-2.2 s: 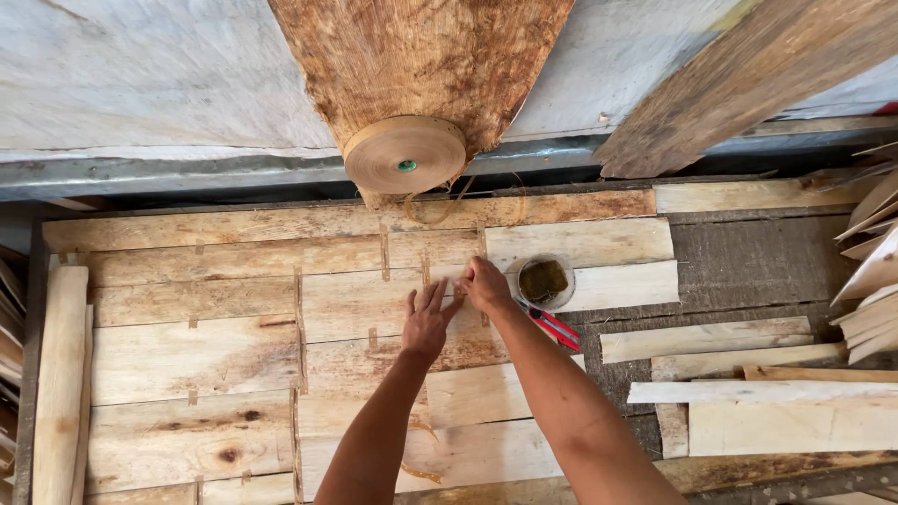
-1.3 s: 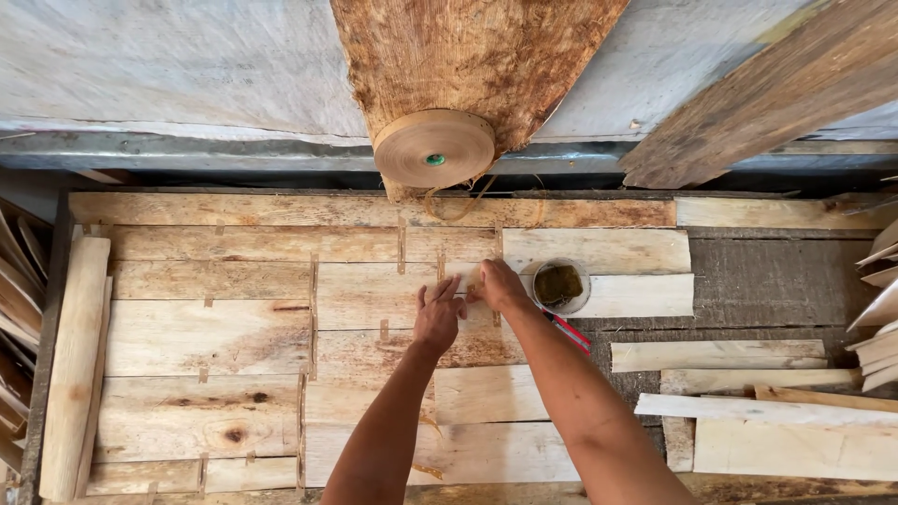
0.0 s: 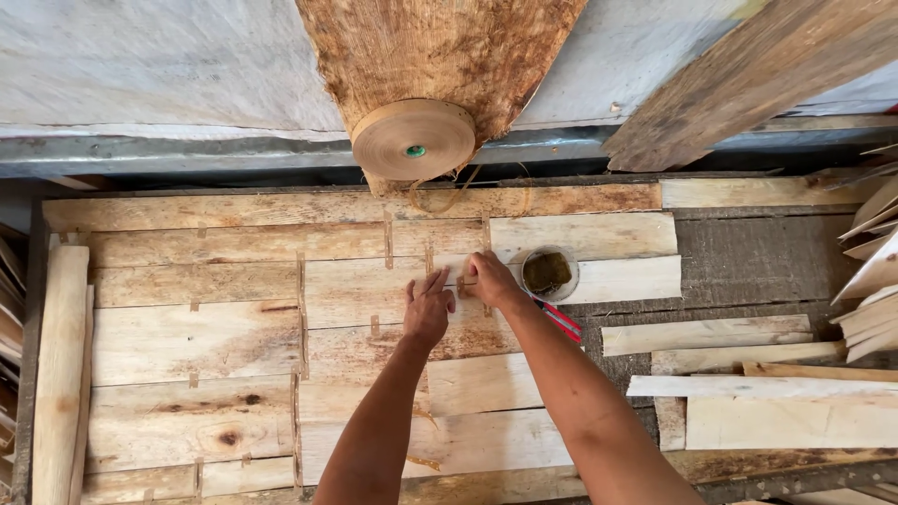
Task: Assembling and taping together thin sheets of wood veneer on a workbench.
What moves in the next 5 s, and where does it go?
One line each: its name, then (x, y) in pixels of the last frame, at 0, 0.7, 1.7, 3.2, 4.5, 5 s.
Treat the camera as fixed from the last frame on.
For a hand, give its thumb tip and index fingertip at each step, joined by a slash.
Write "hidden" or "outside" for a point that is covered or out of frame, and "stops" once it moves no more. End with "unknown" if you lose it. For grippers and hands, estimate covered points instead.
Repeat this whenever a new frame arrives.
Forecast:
red utility knife: (558, 318) (558, 318) (558, 318) (547, 333) (682, 372) (728, 347)
short pale rectangular veneer sheet: (498, 383) (498, 383) (503, 395) (504, 403) (577, 372) (627, 349)
left hand: (443, 305)/(446, 314) (441, 300)/(449, 303) (439, 391)/(421, 371) (441, 404)/(442, 397) (518, 392)/(504, 381) (566, 375)/(554, 360)
right hand: (461, 292)/(473, 272) (458, 277)/(473, 270) (482, 436)/(471, 376) (564, 351)/(564, 333) (664, 376)/(665, 376) (710, 353)/(708, 341)

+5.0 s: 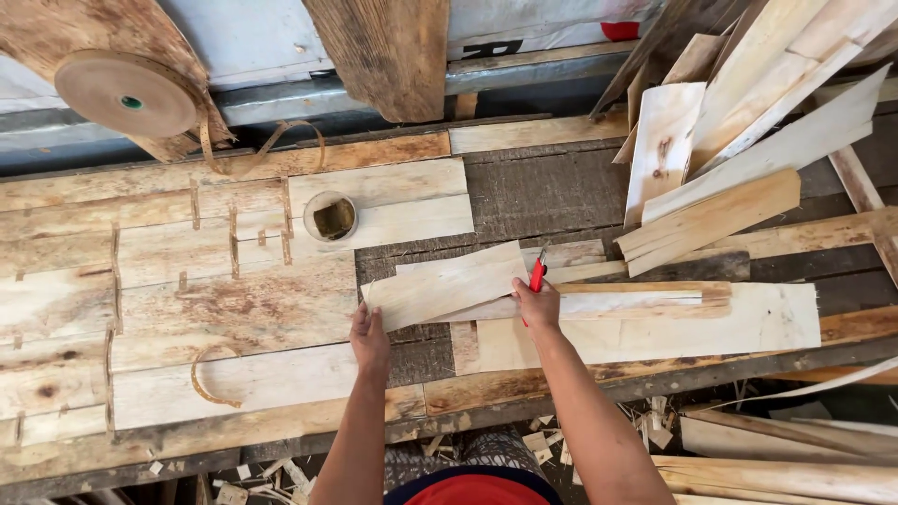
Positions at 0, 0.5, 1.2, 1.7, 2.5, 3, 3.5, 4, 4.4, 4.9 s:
red utility knife: (537, 275) (536, 285) (473, 272) (510, 257) (508, 267) (497, 274) (504, 262) (513, 276) (517, 276) (550, 283)
short pale rectangular veneer sheet: (445, 285) (437, 270) (482, 258) (499, 269) (497, 344) (496, 345) (500, 346) (496, 351) (489, 338) (489, 338)
narrow cream veneer strip: (572, 274) (572, 274) (572, 274) (572, 274) (520, 287) (531, 280) (531, 268) (520, 272) stops
narrow orange-tan veneer strip: (645, 289) (645, 289) (645, 289) (645, 289) (645, 289) (645, 289) (645, 289) (625, 296) (619, 293) (651, 285)
left hand: (377, 309)/(372, 298) (380, 299)/(376, 294) (415, 277)/(416, 268) (419, 277)/(425, 269) (435, 304)/(411, 295) (442, 299)/(422, 304) (447, 300)/(425, 284) (442, 301)/(428, 288) (457, 288)/(455, 295) (542, 267)/(529, 281)
right hand: (513, 279)/(521, 272) (527, 278)/(527, 288) (480, 290)/(479, 247) (497, 272)/(514, 232) (506, 275)/(513, 258) (506, 281)/(510, 276) (511, 267)/(517, 256) (517, 287)/(522, 272) (521, 286)/(529, 274) (604, 257)/(611, 257)

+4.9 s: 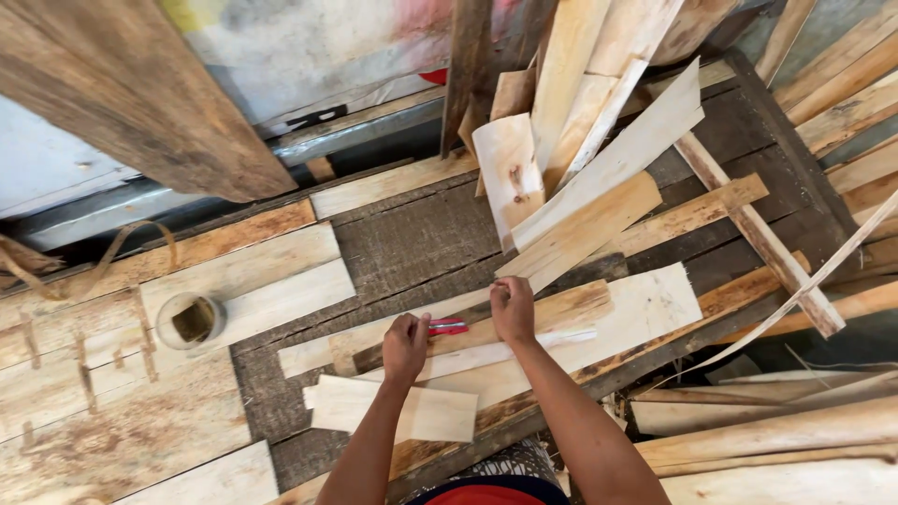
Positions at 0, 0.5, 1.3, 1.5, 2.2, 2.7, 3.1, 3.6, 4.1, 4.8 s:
long white and shorter tan veneer sheets bunch: (600, 196) (600, 188) (615, 175) (610, 169) (616, 167) (657, 136) (728, 86) (785, 34) (768, 17) (757, 22)
left hand: (427, 316)/(419, 332) (528, 274)/(507, 252) (544, 252)/(526, 225) (536, 236)/(516, 204) (530, 232)/(520, 222) (547, 226)/(536, 217) (607, 212)/(598, 194) (660, 186)/(645, 180) (680, 173)/(664, 171) (681, 154)/(653, 135)
right hand: (490, 288)/(497, 287) (569, 249)/(590, 240) (584, 226)/(587, 228) (570, 217)/(576, 218) (589, 215)/(601, 221) (599, 204)/(601, 208) (657, 167)/(653, 179) (730, 119)/(733, 125) (734, 105)/(750, 100) (722, 140)/(736, 136)

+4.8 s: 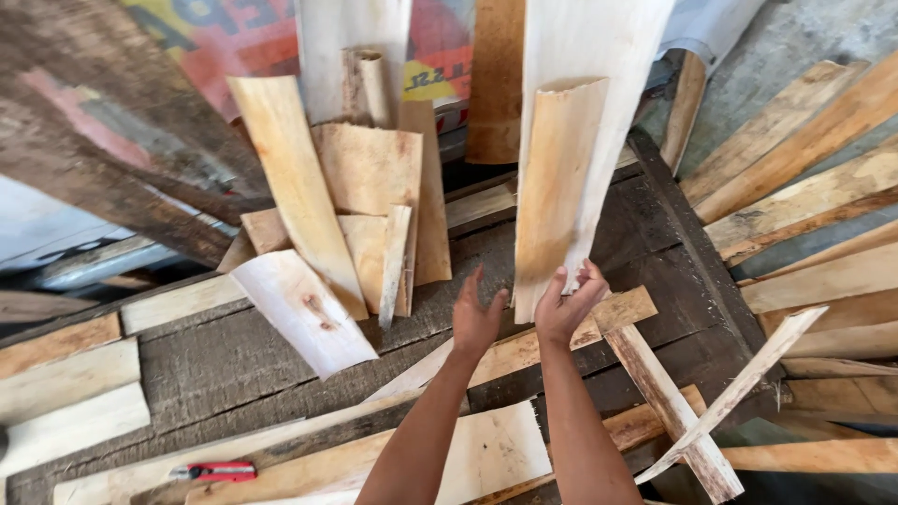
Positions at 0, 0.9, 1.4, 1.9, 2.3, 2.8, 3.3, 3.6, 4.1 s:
long white and shorter tan veneer sheets bunch: (568, 147) (584, 43) stops
bundle of yellow and knotted white veneer offcuts: (320, 238) (330, 251) (365, 222) (487, 218) (548, 226) (556, 220) stops
long pale veneer sheet: (344, 42) (344, 42) (344, 42) (344, 42) (344, 42) (344, 42) (344, 42) (344, 42) (339, 125)
left hand: (504, 291)/(477, 264) (291, 318)/(286, 306) (342, 288)/(336, 277) (465, 285)/(462, 270) (524, 290)/(520, 282) (536, 313)/(505, 272) (532, 316)/(492, 270) (449, 304)/(421, 278) (325, 282)/(297, 261)
right hand: (565, 269)/(588, 262) (380, 266)/(393, 250) (405, 268)/(410, 249) (526, 261)/(543, 240) (557, 269)/(587, 245) (566, 274)/(614, 266) (568, 276)/(617, 268) (518, 269)/(527, 260) (374, 237)/(396, 209)

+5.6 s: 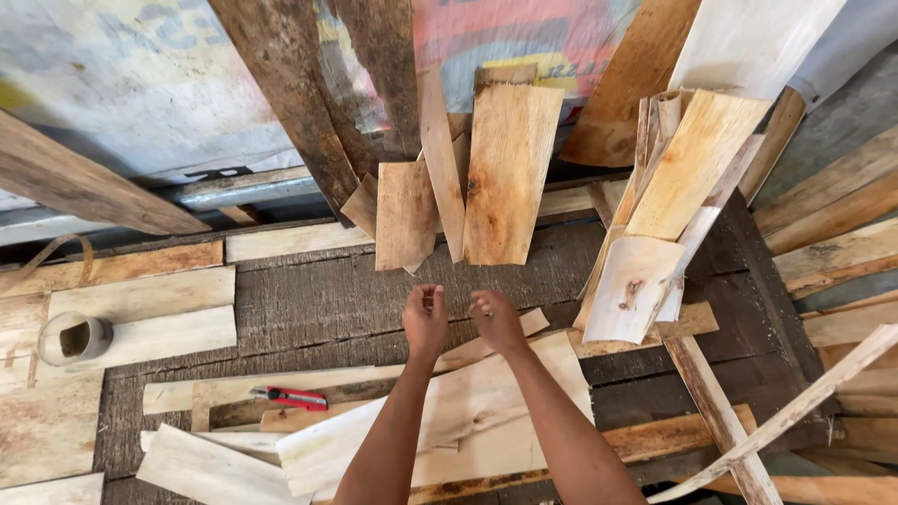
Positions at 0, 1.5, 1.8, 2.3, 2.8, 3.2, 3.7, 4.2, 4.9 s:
narrow pinkish veneer strip: (442, 161) (428, 394) (433, 408) stops
wide orange-tan veneer sheet: (508, 174) (530, 255) (505, 252) (445, 233) (408, 218) (407, 221) (406, 220) (407, 224) (433, 249)
brownish veneer sheet with small knot: (505, 76) (505, 76) (505, 76) (505, 76) (479, 111) (450, 116) (434, 123) (445, 139) (474, 169)
left hand: (439, 287)/(436, 291) (394, 383)/(396, 397) (432, 336)/(426, 332) (442, 263)/(440, 264) (408, 242)/(400, 244) (403, 243)/(397, 244) (401, 242)/(398, 239) (402, 248)/(399, 253) (431, 273)/(408, 264)
right hand: (473, 308)/(471, 296) (565, 263)/(560, 262) (535, 251)/(535, 262) (497, 224)/(496, 232) (509, 180)/(520, 172) (490, 180)/(480, 178) (454, 185)/(457, 167) (455, 196)/(448, 187) (491, 213)/(488, 201)

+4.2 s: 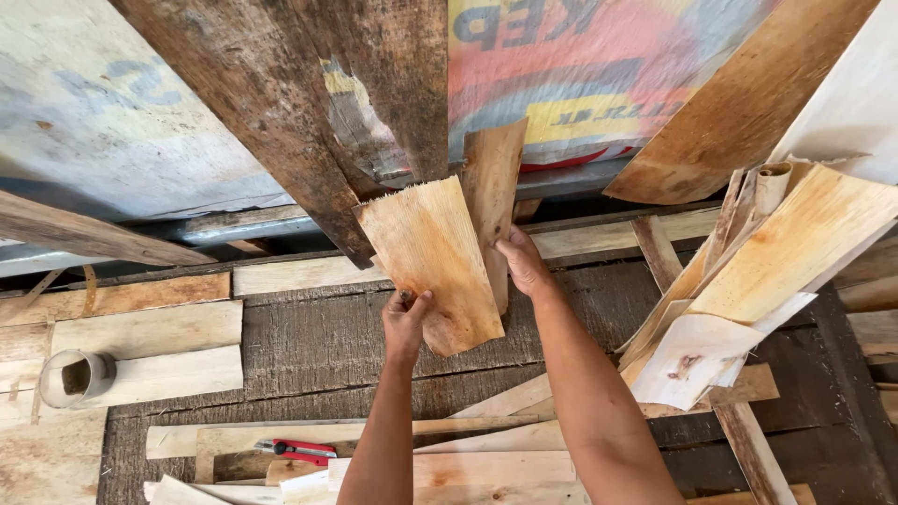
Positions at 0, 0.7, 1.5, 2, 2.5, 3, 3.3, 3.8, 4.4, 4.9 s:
narrow pinkish veneer strip: (452, 470) (452, 470) (452, 470) (452, 470) (452, 470) (452, 470) (452, 470) (452, 470) (449, 477) (435, 498)
wide orange-tan veneer sheet: (434, 265) (463, 302) (604, 370) (723, 392) (704, 377) (725, 381) (714, 383) stops
brownish veneer sheet with small knot: (491, 210) (525, 249) (717, 321) (888, 363) (821, 332) (818, 307) (818, 307) (818, 307) hidden hidden
left hand: (428, 295)/(425, 300) (462, 339)/(435, 323) (606, 416)/(598, 405) (704, 431)/(698, 404) (714, 443)/(688, 400) (638, 433)/(620, 401) (533, 452)/(527, 445) (444, 465)/(437, 464) (340, 486)/(337, 473) outside/(347, 484)
right hand: (490, 239)/(482, 227) (535, 275)/(531, 259) (701, 367)/(687, 349) (836, 407)/(792, 369) (820, 412)/(810, 380) (754, 425)/(779, 409) (582, 435)/(583, 440) (468, 476)/(469, 465) outside/(392, 452) outside/(385, 482)

